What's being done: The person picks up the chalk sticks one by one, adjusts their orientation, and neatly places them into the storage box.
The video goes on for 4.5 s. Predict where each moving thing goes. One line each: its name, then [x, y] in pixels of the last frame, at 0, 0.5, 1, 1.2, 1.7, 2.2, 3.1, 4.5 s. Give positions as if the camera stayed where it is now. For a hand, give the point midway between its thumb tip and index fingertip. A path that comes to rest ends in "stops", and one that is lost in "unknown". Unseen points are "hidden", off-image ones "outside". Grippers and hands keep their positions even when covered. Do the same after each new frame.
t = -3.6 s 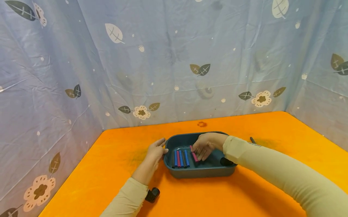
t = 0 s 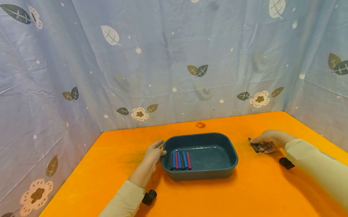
dark gray chalk stick: hidden hidden [251, 138] [247, 135] [234, 131] [220, 128] [204, 131] hidden

